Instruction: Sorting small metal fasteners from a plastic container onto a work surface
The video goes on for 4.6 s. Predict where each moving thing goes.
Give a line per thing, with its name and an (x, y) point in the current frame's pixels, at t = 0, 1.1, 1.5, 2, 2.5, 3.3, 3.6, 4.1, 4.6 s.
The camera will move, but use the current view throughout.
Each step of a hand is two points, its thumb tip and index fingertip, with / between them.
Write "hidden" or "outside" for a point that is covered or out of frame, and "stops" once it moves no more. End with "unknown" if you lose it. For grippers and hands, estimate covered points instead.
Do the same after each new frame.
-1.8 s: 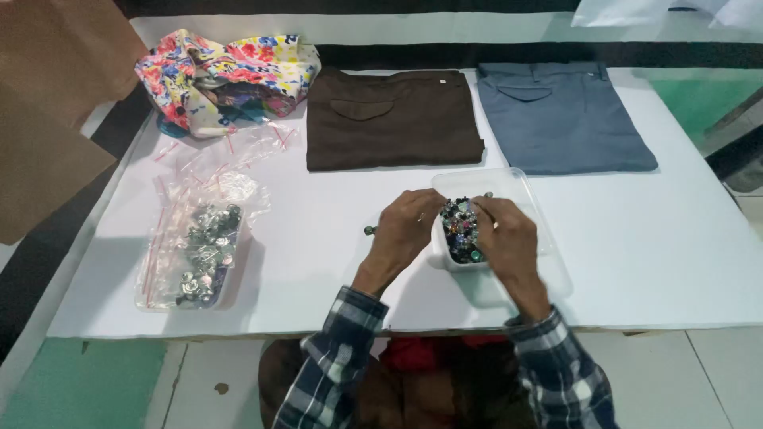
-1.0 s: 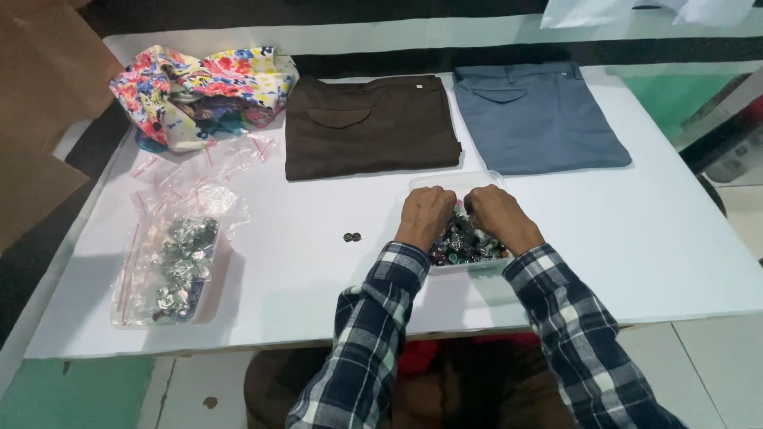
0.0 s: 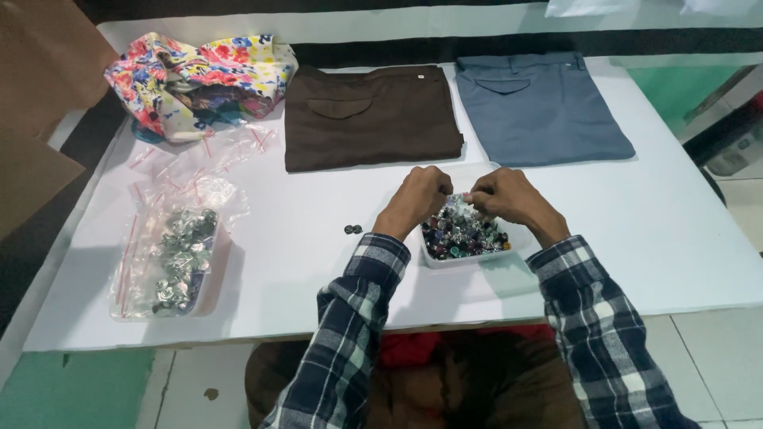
round metal button: hidden hidden (446, 191) (455, 189) (458, 180) (348, 234) (350, 235) stops
round metal button: hidden hidden hidden (467, 190) (468, 179) (360, 233) stops
left hand: (438, 196)/(448, 198) (448, 193)/(455, 181) (448, 194)/(452, 182) (455, 189)/(456, 176) (458, 179)/(457, 167) (347, 240)/(346, 228) (348, 239)/(353, 231) (355, 236)/(347, 221) (437, 222)/(446, 219)
right hand: (469, 200)/(466, 203) (496, 216)/(485, 208) (486, 212)/(480, 207) (475, 192)/(468, 179) (476, 183)/(472, 169) (363, 236)/(358, 228) (369, 234)/(363, 226) (371, 238)/(372, 221) (463, 234)/(454, 229)

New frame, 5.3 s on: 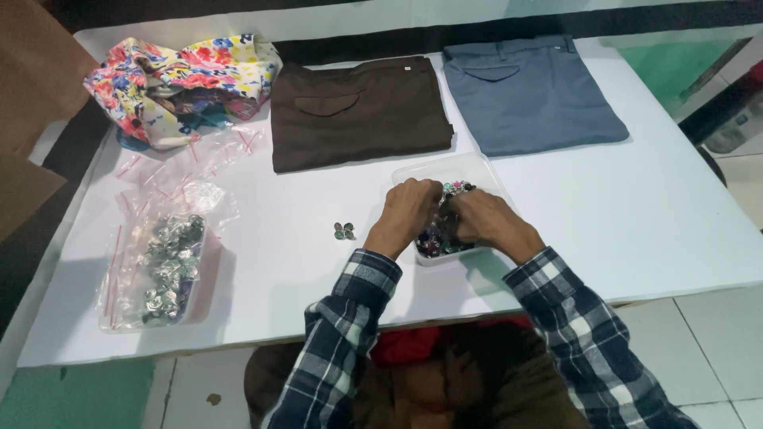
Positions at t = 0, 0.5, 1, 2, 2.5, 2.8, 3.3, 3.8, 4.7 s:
left hand: (430, 208)/(439, 197) (432, 192)/(449, 184) (432, 196)/(443, 181) (440, 185)/(446, 182) (438, 171)/(437, 163) (437, 169)/(436, 161) (437, 171)/(436, 164) (442, 174)/(442, 165) (444, 170)/(444, 163)
right hand: (463, 227)/(460, 220) (470, 209)/(462, 207) (459, 208)/(457, 198) (468, 203)/(453, 204) (462, 206)/(458, 203) (466, 205)/(468, 201) (458, 212)/(448, 207) (460, 193)/(449, 190) (463, 200)/(451, 188)

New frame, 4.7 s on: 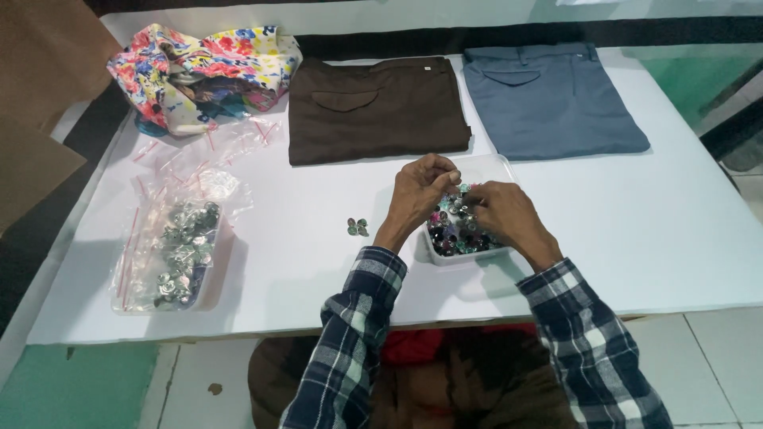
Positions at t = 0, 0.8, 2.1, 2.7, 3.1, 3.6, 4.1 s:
shiny silver button: (455, 174) (455, 174) (418, 215) (359, 241) (355, 242) (363, 241) (361, 239)
round metal button: hidden hidden (422, 215) (366, 241) (363, 241) (368, 240) (372, 241)
left hand: (458, 175)/(458, 168) (455, 175)/(457, 168) (421, 217)/(420, 208) (354, 243)/(353, 237) (350, 247)/(347, 232) (360, 249)/(354, 235) (365, 239)/(361, 231)
right hand: (475, 206)/(462, 194) (468, 218)/(459, 208) (427, 215)/(423, 205) (368, 246)/(367, 239) (368, 246)/(368, 231) (370, 245)/(371, 233) (379, 245)/(379, 234)

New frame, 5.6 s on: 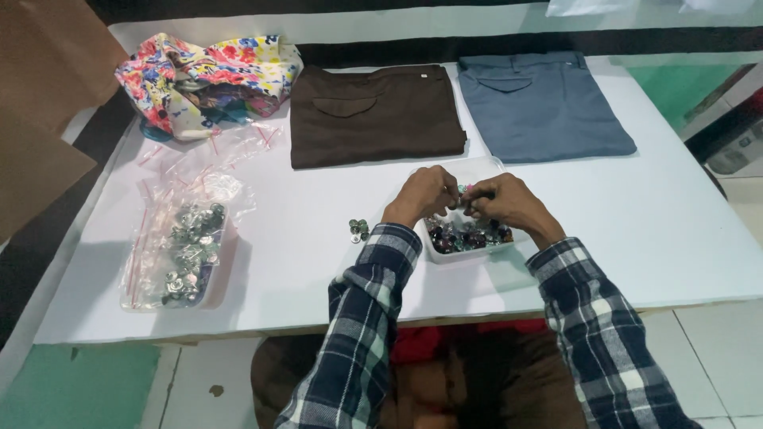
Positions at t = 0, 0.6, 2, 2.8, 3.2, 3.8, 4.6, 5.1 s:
left hand: (450, 203)/(456, 204) (441, 200)/(451, 202) (445, 171)/(449, 200) (442, 203)/(457, 195) (446, 205)/(453, 200) (448, 183)/(457, 177) (441, 178)/(444, 172) (442, 180)/(445, 173)
right hand: (474, 206)/(461, 202) (461, 239)/(454, 227) (465, 239)/(439, 243) (487, 219)/(486, 208) (473, 205)/(471, 200) (471, 189)/(459, 182) (461, 204)/(460, 202) (463, 210)/(453, 208)

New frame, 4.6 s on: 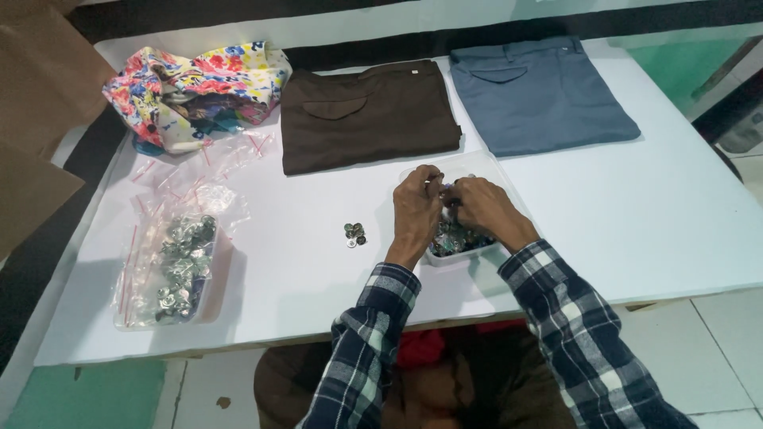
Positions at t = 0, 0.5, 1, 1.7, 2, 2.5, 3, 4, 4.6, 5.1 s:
round metal button: (438, 179) (439, 180) (450, 181) (377, 228) (351, 258) (353, 253) (353, 249) (362, 249) stops
round metal button: hidden hidden (457, 184) (383, 239) (368, 256) (363, 250) stops
small clear zip bag: hidden hidden hidden hidden hidden hidden hidden (254, 211) (266, 220) (270, 222)
left hand: (437, 181)/(440, 174) (438, 182)/(441, 175) (449, 183)/(450, 177) (371, 237)/(367, 230) (348, 261)/(347, 258) (348, 260)/(346, 253) (350, 258)/(345, 249) (295, 270)/(304, 253) (298, 267)/(294, 248) (265, 232)/(265, 226)
right hand: (460, 206)/(459, 203) (463, 212)/(453, 210) (458, 188)/(451, 177) (389, 238)/(389, 233) (371, 255)/(375, 250) (365, 252)/(371, 240) (367, 249)/(371, 236) (257, 223)/(256, 220) (286, 221)/(283, 215) (289, 240)/(296, 213)

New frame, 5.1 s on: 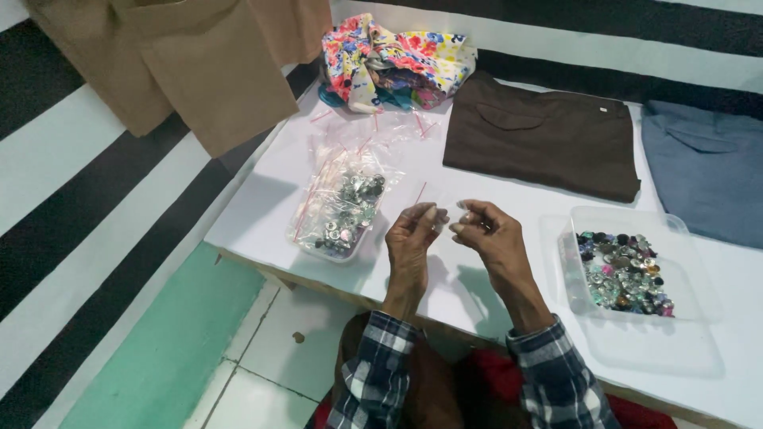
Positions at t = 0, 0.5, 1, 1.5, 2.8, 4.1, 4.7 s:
round metal button: (499, 261) (499, 261) hidden hidden hidden (498, 244) (512, 258)
small clear zip bag: (439, 203) (490, 226) (496, 228) (491, 225) (524, 241) (470, 232) (477, 235)
left hand: (433, 210)/(431, 204) (470, 232)/(473, 226) (495, 239)/(495, 236) (486, 234)/(488, 239) (513, 252)/(533, 232) (460, 237)/(463, 233) (470, 236)/(466, 239)
right hand: (452, 226)/(461, 204) (511, 240)/(520, 228) (498, 232)/(500, 229) (513, 236)/(524, 226) (537, 257)/(529, 252) (500, 260)/(501, 247) (513, 263)/(513, 252)

